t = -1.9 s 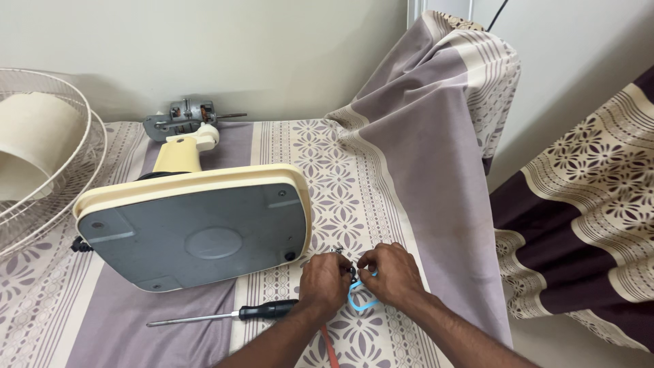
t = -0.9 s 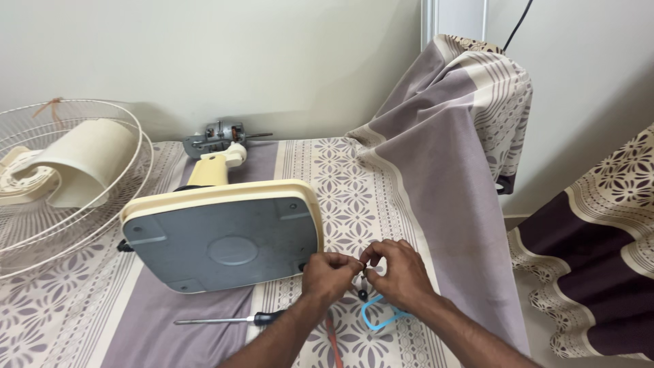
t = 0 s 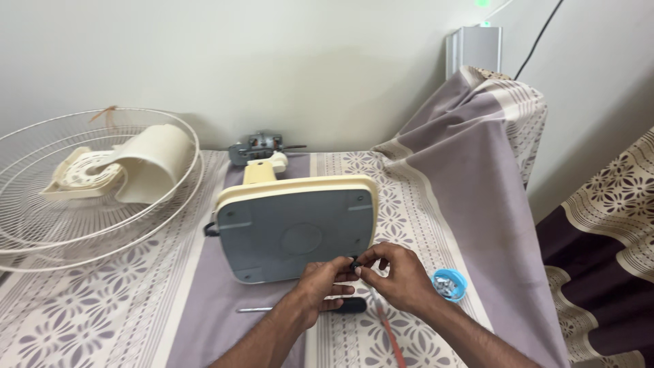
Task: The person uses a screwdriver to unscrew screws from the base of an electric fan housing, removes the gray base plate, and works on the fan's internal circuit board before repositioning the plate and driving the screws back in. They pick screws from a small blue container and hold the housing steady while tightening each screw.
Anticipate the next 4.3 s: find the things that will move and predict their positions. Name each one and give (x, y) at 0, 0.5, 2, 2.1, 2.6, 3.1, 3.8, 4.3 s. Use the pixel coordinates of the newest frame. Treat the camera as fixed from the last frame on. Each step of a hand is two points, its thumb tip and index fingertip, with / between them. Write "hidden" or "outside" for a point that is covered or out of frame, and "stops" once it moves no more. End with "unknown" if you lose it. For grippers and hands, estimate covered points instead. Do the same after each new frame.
cream fan housing with gray base plate: (296, 227) (296, 227) (306, 219) stops
black rubber foot with screw: (356, 264) (307, 261) (268, 214) stops
left hand: (348, 261)/(355, 273) (302, 254)/(306, 268) (261, 215)/(248, 186) (260, 214)/(251, 189) (263, 213)/(256, 192) stops
right hand: (360, 272)/(362, 264) (310, 266)/(316, 262) (269, 221)/(276, 212) (269, 220)/(276, 212) (271, 217)/(279, 210) (272, 217)/(277, 208) (273, 212)/(285, 205) (266, 215)/(272, 210)

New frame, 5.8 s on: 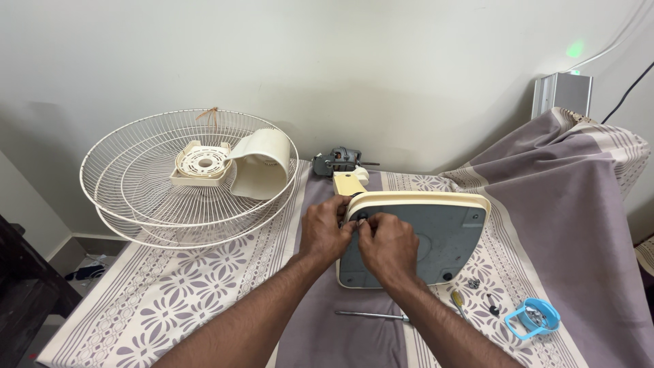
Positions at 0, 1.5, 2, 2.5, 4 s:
left hand: (354, 224)/(349, 202) (352, 224)/(348, 202) (355, 224)/(350, 202) (353, 225)/(349, 203) (377, 285)/(379, 295)
right hand: (362, 222)/(368, 226) (368, 217)/(359, 232) (362, 223)/(369, 221) (365, 219)/(367, 231) (420, 300)/(418, 282)

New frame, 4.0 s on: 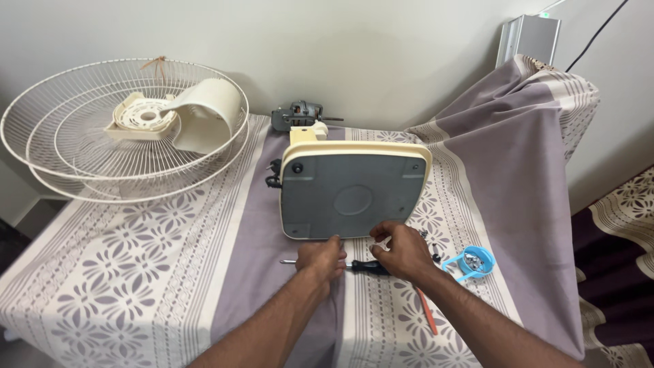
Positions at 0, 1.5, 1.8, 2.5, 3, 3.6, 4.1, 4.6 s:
black-handled screwdriver: (347, 266) (334, 249) (342, 242) (344, 242) (355, 242) (340, 243) (330, 236) (328, 237)
left hand: (337, 238)/(339, 248) (325, 247)/(330, 249) (337, 241)/(340, 244) (353, 246)/(351, 243) (359, 237)/(364, 241) (309, 180)/(294, 161) (320, 174)/(312, 142) (319, 172)/(313, 148)
right hand: (375, 250)/(375, 235) (369, 261)/(358, 245) (376, 259)/(365, 241) (374, 280)/(380, 259) (365, 275)/(376, 253) (354, 265)/(369, 254) (350, 266)/(363, 254) (349, 268)/(362, 257)

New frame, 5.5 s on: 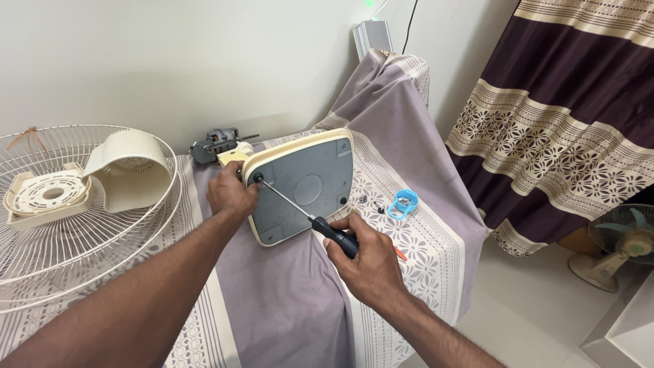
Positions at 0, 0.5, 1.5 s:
right hand: (329, 242)/(334, 235) (329, 242)/(335, 231) (340, 244)/(355, 222)

